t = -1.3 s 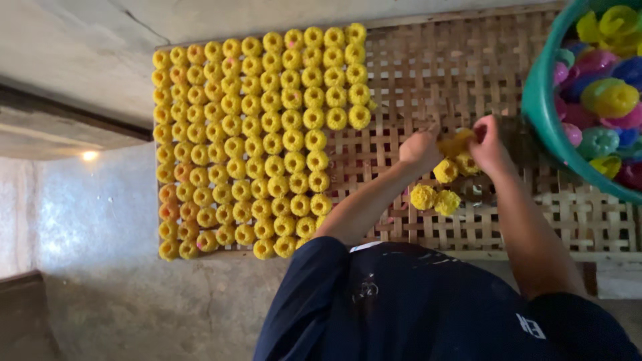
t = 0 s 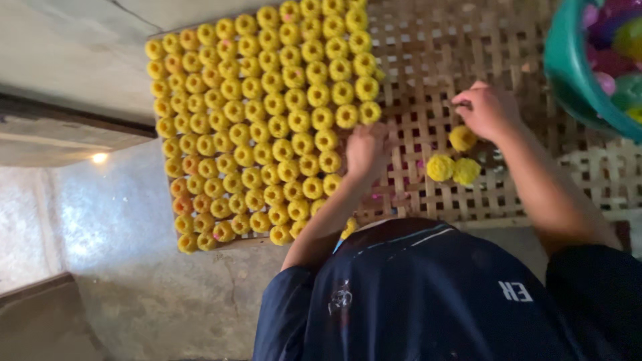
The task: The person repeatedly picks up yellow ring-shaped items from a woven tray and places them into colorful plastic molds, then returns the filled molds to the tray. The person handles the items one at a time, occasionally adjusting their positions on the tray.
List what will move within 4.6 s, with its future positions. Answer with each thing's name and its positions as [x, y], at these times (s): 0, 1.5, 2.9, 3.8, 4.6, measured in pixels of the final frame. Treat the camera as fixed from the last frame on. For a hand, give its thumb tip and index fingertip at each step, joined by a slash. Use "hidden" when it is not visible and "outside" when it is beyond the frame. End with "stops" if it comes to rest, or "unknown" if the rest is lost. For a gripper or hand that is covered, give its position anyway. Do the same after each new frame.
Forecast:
yellow ring cracker: [462, 138] [462, 138] [372, 166] [365, 153] [365, 153]
yellow ring cracker: [465, 170] [465, 170] [357, 168] [344, 155] [344, 155]
yellow ring cracker: [440, 167] [363, 138] [342, 135] stops
yellow ring cracker: hidden [385, 136] [365, 131] stops
small yellow cracker scrap: [380, 75] [380, 75] [380, 75] [380, 75] [518, 40]
left hand: [391, 141]/[387, 129] [358, 138]/[354, 128] [358, 169]/[351, 152] [336, 164]/[332, 147] [338, 164]/[332, 151]
right hand: [454, 111]/[454, 105] [382, 130]/[390, 123] [388, 156]/[394, 145] [383, 108]/[384, 99] [524, 32]/[520, 38]

